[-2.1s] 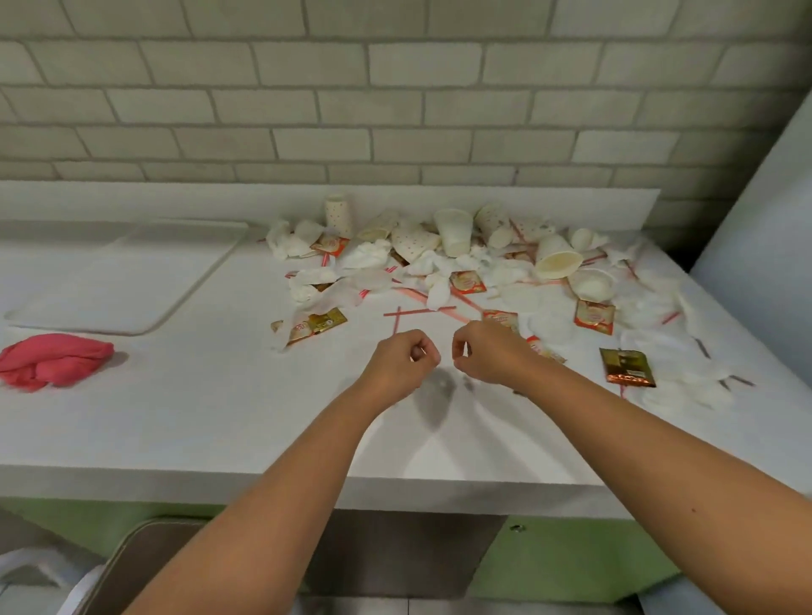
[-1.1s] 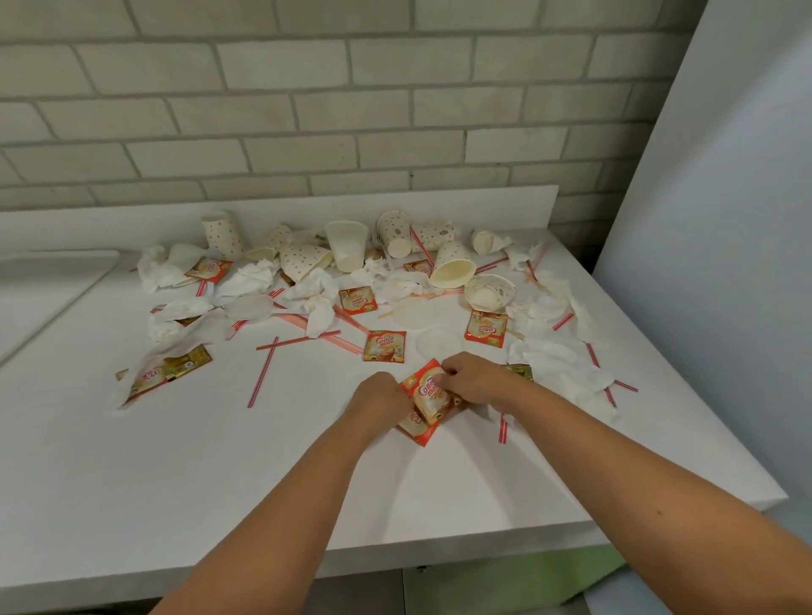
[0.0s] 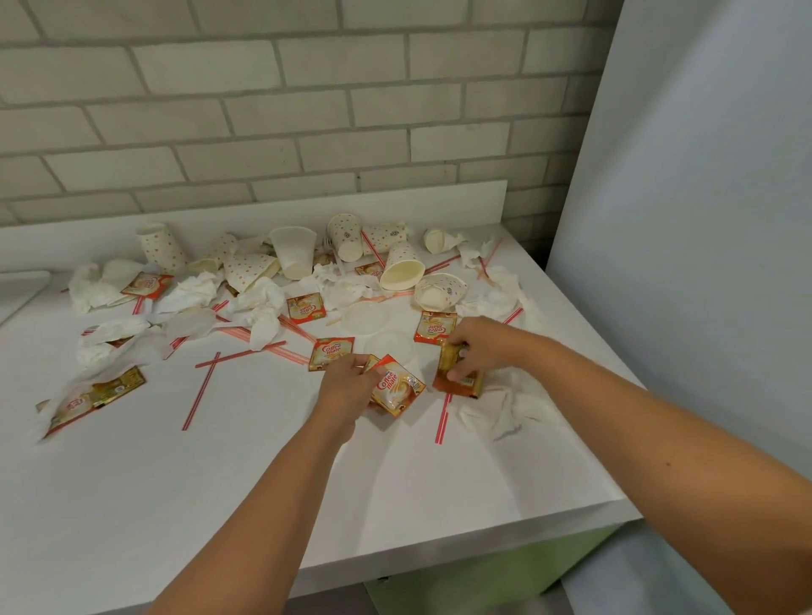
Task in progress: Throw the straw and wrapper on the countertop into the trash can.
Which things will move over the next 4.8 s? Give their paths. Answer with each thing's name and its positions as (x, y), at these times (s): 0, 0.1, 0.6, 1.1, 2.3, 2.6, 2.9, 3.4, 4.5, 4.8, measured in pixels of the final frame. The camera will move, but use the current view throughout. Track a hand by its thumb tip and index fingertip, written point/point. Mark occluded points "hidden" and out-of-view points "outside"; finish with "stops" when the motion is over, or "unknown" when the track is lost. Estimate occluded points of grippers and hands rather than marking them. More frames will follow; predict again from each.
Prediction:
orange creamer sachets: (395, 385) (396, 383) (415, 378) (396, 378) outside outside outside hidden hidden hidden
gold foil sachet: (457, 372) (477, 355) (484, 391) (476, 376) outside outside outside hidden hidden hidden
crumpled white tissue: (500, 408) (500, 408) (474, 411) (455, 378) outside outside outside outside hidden hidden
red striped straw: (444, 417) (444, 417) (444, 417) (444, 417) hidden hidden hidden hidden (448, 431) (430, 376)
left hand: (381, 366)/(375, 359) (382, 364)/(375, 356) (402, 357)/(395, 350) (382, 358)/(374, 350) outside outside outside outside (349, 383)/(353, 379) (412, 388)/(416, 396)
right hand: (447, 378)/(462, 365) (460, 359)/(473, 352) (489, 414)/(467, 385) (479, 396)/(471, 370) outside outside outside outside (446, 399)/(451, 369) (449, 392)/(448, 381)

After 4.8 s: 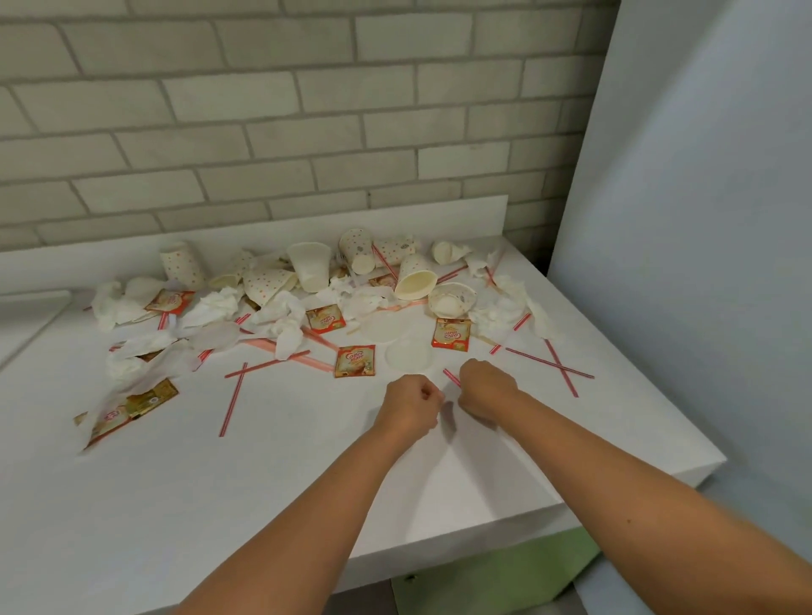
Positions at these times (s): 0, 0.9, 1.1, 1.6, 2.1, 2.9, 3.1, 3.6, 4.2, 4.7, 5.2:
red striped straw: (453, 378) (446, 371) (443, 354) (453, 350) (425, 340) (431, 339) (430, 339) (411, 349) (371, 373) (126, 473) outside
crumpled white tissue: (495, 316) (495, 316) (485, 320) (454, 306) (445, 324) (455, 325) (453, 325) (434, 332) (400, 356) (166, 433) outside
long twisted white tissue: (529, 308) (529, 308) (529, 308) (529, 308) (518, 292) (513, 341) (497, 352) (487, 335) (454, 363) (205, 423) outside
bunch of red straws: (560, 366) (560, 366) (560, 366) (560, 366) (560, 366) (577, 361) (558, 353) (513, 336) (457, 358) (157, 454) outside
left hand: (438, 389)/(441, 397) (446, 345)/(462, 353) (445, 340)/(459, 342) (454, 300)/(460, 310) (424, 311)/(425, 316) (431, 320)/(441, 320) (429, 322)/(441, 323) (410, 325)/(409, 325) (373, 347)/(379, 347) (148, 420)/(171, 410) outside
right hand: (470, 393)/(468, 382) (503, 315)/(503, 291) (493, 325)/(487, 305) (457, 320)/(452, 313) (530, 302)/(528, 290) (541, 358)/(534, 339) (530, 354)/(516, 345) (520, 343)/(514, 342) (477, 377)/(475, 376) (243, 420)/(242, 434) outside

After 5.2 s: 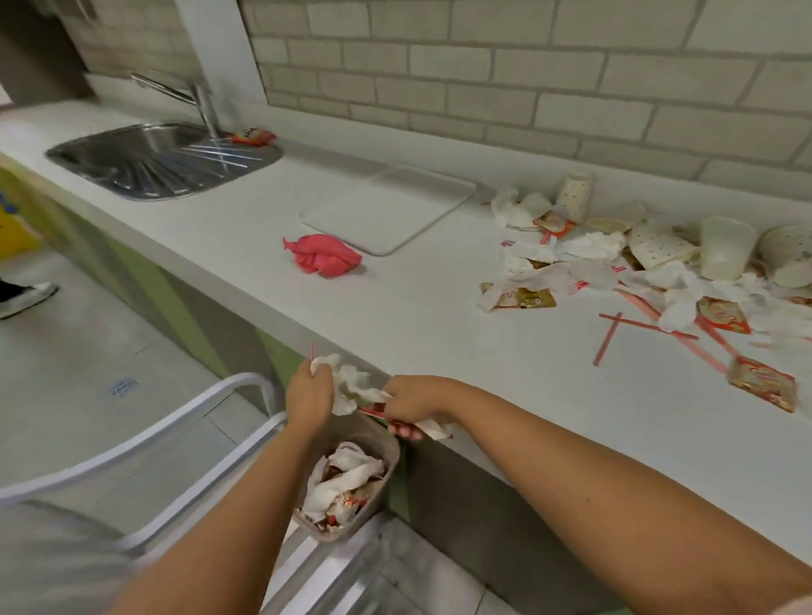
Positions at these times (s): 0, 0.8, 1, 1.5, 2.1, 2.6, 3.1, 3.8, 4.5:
red striped straw: (312, 361) (322, 462) (322, 462) hidden hidden hidden hidden hidden hidden
crumpled white tissue: (345, 383) (308, 464) (308, 464) hidden hidden hidden hidden hidden hidden
thin white tissue strip: (527, 281) (527, 281) (527, 281) (527, 281) (551, 282) (526, 258) hidden hidden hidden
orange creamer sachet: (502, 298) (502, 298) (502, 298) (502, 298) (502, 298) (502, 298) (500, 303) (474, 306) hidden
gold foil sachet: (535, 298) (535, 298) (535, 298) (535, 298) (535, 298) (535, 298) (535, 298) (535, 298) (518, 280)
white tissue with red straw: (529, 254) (529, 254) (529, 254) (529, 254) (529, 254) (525, 254) (520, 254) (528, 256) (548, 270)
left hand: (319, 367)/(324, 365) (332, 368)/(335, 373) (373, 321)/(376, 333) (494, 295)/(492, 291) (524, 281)/(522, 289) (526, 207)/(525, 220) (530, 302)/(512, 279) (483, 281)/(477, 286) (483, 258)/(483, 256)
right hand: (398, 411)/(392, 425) (356, 383)/(357, 393) (386, 348)/(386, 355) (531, 325)/(527, 333) (573, 291)/(568, 272) (540, 254)/(531, 251) (518, 256)/(529, 245) (536, 257)/(539, 256) (536, 292)/(562, 282)

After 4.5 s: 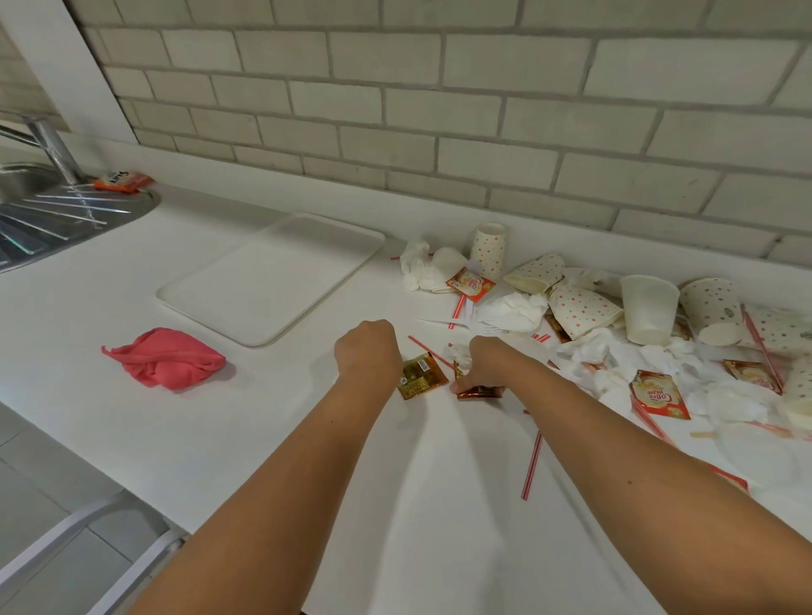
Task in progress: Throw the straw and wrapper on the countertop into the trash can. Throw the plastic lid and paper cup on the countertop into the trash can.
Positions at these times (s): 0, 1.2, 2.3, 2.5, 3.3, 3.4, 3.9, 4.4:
gold foil sachet: (420, 375) (317, 429) outside outside hidden hidden hidden hidden
dark gold foil sachet: (478, 385) (386, 452) hidden hidden hidden hidden hidden hidden
white tissue with red straw: (457, 356) (398, 376) outside outside hidden hidden hidden hidden
red striped straw: (532, 463) (532, 463) (532, 463) (532, 463) (532, 463) (532, 463) (532, 463) (578, 395)
white tissue with pink straws: (603, 368) (603, 368) (603, 368) (603, 368) (603, 368) (603, 368) (598, 366) (588, 351)
left hand: (375, 352)/(375, 347) (318, 439)/(294, 438) outside (148, 600)/outside (377, 433)/(382, 446) (415, 428)/(421, 441) (555, 419)/(546, 398) (529, 404)/(527, 397)
right hand: (445, 387)/(473, 371) (401, 393)/(421, 398) outside outside (443, 450)/(441, 462) (497, 437)/(491, 445) (599, 398)/(613, 351) (598, 367)/(610, 363)

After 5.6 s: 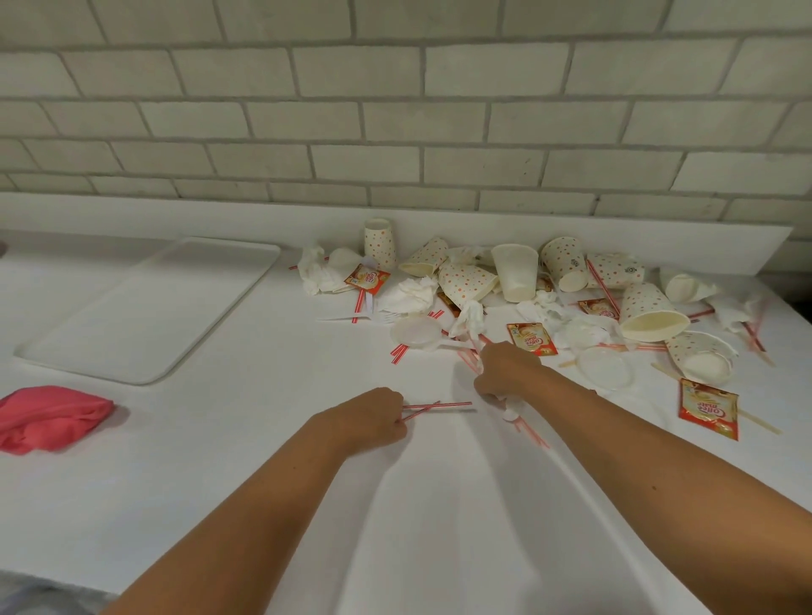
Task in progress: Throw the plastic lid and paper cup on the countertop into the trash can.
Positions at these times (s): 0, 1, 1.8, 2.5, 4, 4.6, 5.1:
red striped straw: (422, 410) (233, 424) hidden hidden hidden hidden hidden
thin red straw: (438, 404) (260, 425) hidden hidden hidden hidden hidden
white tissue with pink straws: (505, 406) (340, 468) outside outside hidden hidden hidden
round plastic lid: (636, 417) (636, 417) (636, 417) (636, 417) (636, 417) (652, 434) (673, 416)
round plastic lid: (604, 368) (604, 368) (604, 368) (604, 368) (604, 368) (615, 368) (625, 367)
left hand: (399, 419)/(392, 424) (231, 445)/(255, 462) outside outside (570, 396)/(574, 392) (639, 383)/(590, 341) (627, 356)/(626, 360)
right hand: (501, 401)/(496, 387) (316, 440)/(320, 442) outside outside (617, 417)/(641, 389) (635, 442)/(641, 393) (681, 389)/(663, 376)

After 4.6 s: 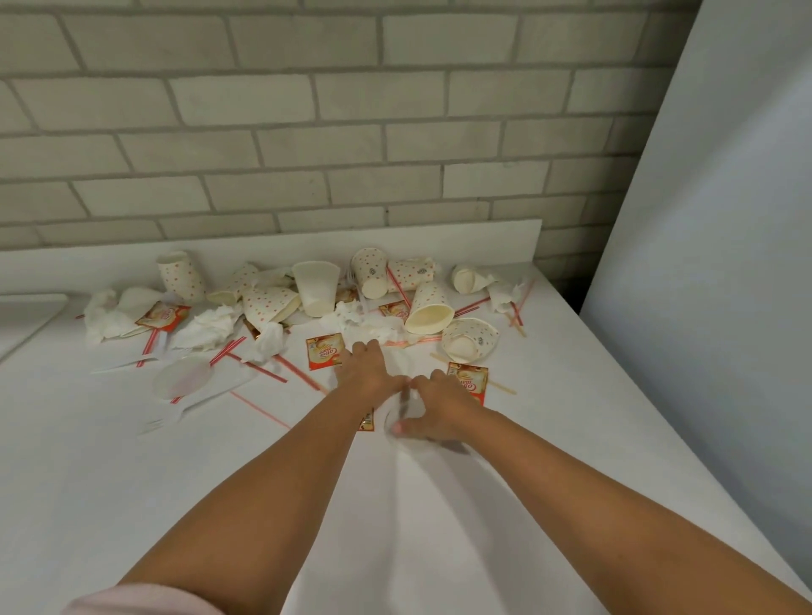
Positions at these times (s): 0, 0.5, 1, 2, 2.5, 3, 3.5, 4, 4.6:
round plastic lid: (405, 420) (419, 400) (405, 358) (429, 344) (383, 353) (356, 363) (293, 384) (193, 420) (43, 501)
round plastic lid: (392, 364) (398, 361) (405, 358) (429, 344) (384, 353) (356, 363) (293, 385) (191, 421) (38, 503)
flattened dotted paper cup: (468, 340) (468, 340) (450, 329) (429, 311) (389, 327) (363, 333) (310, 349) (224, 376) (92, 438)
orange creamer sachet: (468, 380) (468, 380) (468, 380) (468, 380) (461, 384) (459, 378) (433, 394) (367, 406) (313, 407)
orange creamer sachet: (365, 420) (365, 420) (365, 420) (365, 420) (365, 420) (365, 420) (365, 420) (352, 412) (299, 420)
wooden stirrer: (500, 385) (500, 385) (500, 385) (500, 385) (500, 385) (456, 388) (422, 398) (394, 428) hidden
left hand: (410, 374)/(374, 342) (395, 351)/(396, 355) (402, 352)/(396, 338) (421, 333)/(431, 326) (377, 340)/(382, 338) (349, 351)/(356, 347) (286, 369)/(294, 367) (185, 405)/(199, 398) (27, 485)/(52, 472)
right hand: (390, 430)/(409, 382) (428, 374)/(420, 364) (443, 318)/(450, 311) (434, 311)/(428, 312) (454, 401)/(465, 374) (454, 397)/(454, 388) (425, 408)/(426, 394) (351, 427)/(354, 403) (294, 410)/(302, 403)

